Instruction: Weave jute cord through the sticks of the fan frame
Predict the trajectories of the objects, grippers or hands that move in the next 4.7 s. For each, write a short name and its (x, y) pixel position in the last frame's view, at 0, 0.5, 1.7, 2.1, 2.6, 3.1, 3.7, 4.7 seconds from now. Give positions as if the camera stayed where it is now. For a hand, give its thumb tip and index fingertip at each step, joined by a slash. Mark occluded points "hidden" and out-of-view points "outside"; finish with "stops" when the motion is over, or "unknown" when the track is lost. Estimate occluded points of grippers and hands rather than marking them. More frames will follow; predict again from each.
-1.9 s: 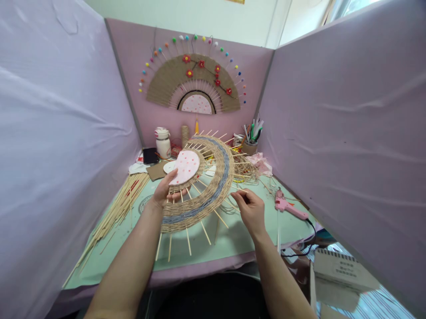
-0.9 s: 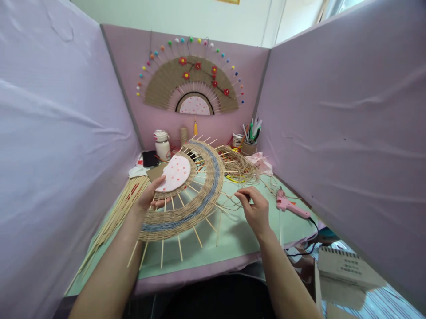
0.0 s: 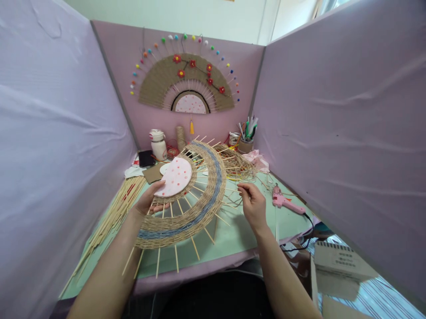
woven fan frame with blue stripe: (187, 196) hidden (192, 203) (191, 204) (191, 202) (175, 182) (134, 157) (182, 169)
jute cord strand: (236, 190) (242, 189) (236, 203) (239, 202) (236, 203) (217, 201) (201, 200) (233, 181)
right hand: (240, 188)/(237, 187) (247, 187)/(245, 188) (234, 185)/(231, 189) (238, 185)/(243, 177) (234, 189)/(234, 182) (215, 186)/(216, 179) (201, 166)/(208, 156) (241, 179)/(233, 179)

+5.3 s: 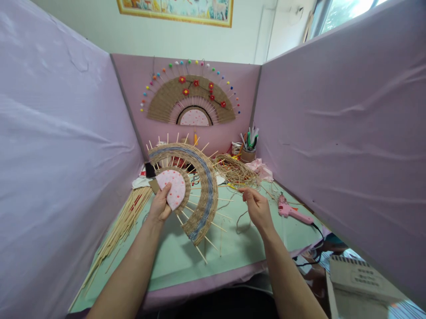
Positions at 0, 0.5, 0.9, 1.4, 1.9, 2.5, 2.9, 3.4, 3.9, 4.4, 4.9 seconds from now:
woven fan frame with blue stripe: (188, 181) (183, 179) (183, 180) (183, 179) (181, 179) (186, 178) (191, 175) (187, 176) (186, 173) (181, 173) (181, 173)
jute cord strand: (238, 192) (227, 200) (224, 204) (221, 206) (226, 208) (222, 211) (230, 208) (222, 210) (226, 219) (219, 218) (210, 221)
left hand: (171, 184)/(169, 177) (168, 184)/(165, 177) (169, 184)/(169, 179) (169, 185)/(166, 180) (169, 184)/(164, 179) (174, 182)/(171, 178) (180, 179)/(178, 175) (176, 182)/(171, 177) (175, 182)/(170, 177) (172, 181)/(166, 177) (171, 182)/(167, 178)
right hand: (246, 189)/(237, 192) (231, 199)/(226, 200) (233, 202)/(220, 197) (229, 204)/(217, 204) (229, 211)/(226, 214) (232, 220)/(217, 212) (243, 215)/(228, 209) (231, 221)/(221, 213) (227, 223)/(226, 224) (224, 229)/(217, 220) (216, 232)/(207, 227)

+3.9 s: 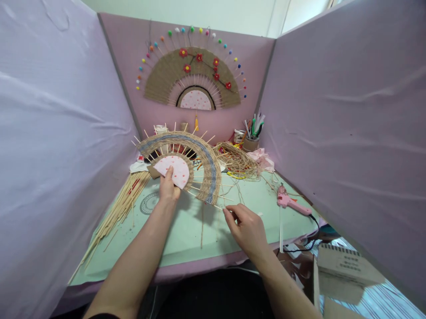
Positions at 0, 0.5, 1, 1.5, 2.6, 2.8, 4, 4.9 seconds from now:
woven fan frame with blue stripe: (184, 159) (179, 159) (179, 159) (185, 161) (195, 167) (200, 170) (202, 176) (203, 180)
jute cord strand: (224, 206) (217, 205) (207, 208) (225, 203) (228, 203) (227, 204) (234, 202) (230, 201)
left hand: (172, 167)/(167, 163) (169, 167)/(162, 162) (169, 167)/(164, 163) (172, 168)/(169, 165) (181, 171)/(181, 166) (184, 171)/(185, 167) (184, 171)/(185, 166) (186, 173)/(190, 168)
right hand: (225, 211)/(224, 212) (221, 216)/(214, 207) (213, 219)/(204, 214) (227, 204)/(229, 203) (229, 203)/(228, 205) (226, 202)/(223, 207) (234, 204)/(234, 209) (231, 201)/(230, 206)

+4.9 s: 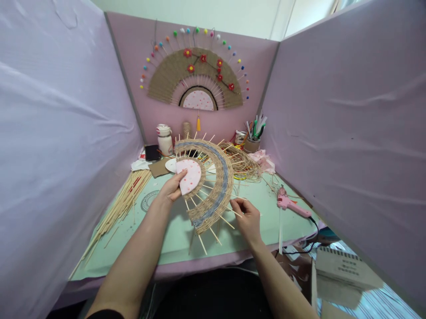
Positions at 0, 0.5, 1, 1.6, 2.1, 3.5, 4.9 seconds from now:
woven fan frame with blue stripe: (204, 180) (203, 182) (201, 184) (193, 182) (176, 187) (177, 198) (179, 206)
jute cord strand: (231, 201) (237, 201) (241, 202) (225, 189) (213, 184) (217, 185) (221, 184)
left hand: (188, 172)/(191, 167) (186, 171)/(189, 167) (186, 171)/(188, 167) (177, 168)/(183, 165) (163, 174)/(168, 172) (169, 180)/(173, 177) (174, 183)/(177, 181)
right hand: (232, 201)/(231, 206) (239, 200)/(238, 203) (244, 201)/(244, 201) (223, 185)/(224, 191) (214, 182)/(212, 184) (219, 180)/(218, 183) (223, 178)/(222, 181)

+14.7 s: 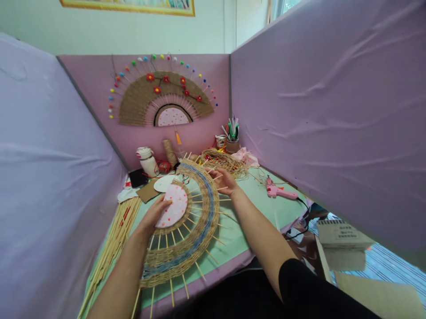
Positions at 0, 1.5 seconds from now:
woven fan frame with blue stripe: (185, 222) (195, 232)
left hand: (174, 201)/(174, 195) (184, 173)/(189, 172)
right hand: (214, 169)/(205, 169) (207, 182)/(200, 180)

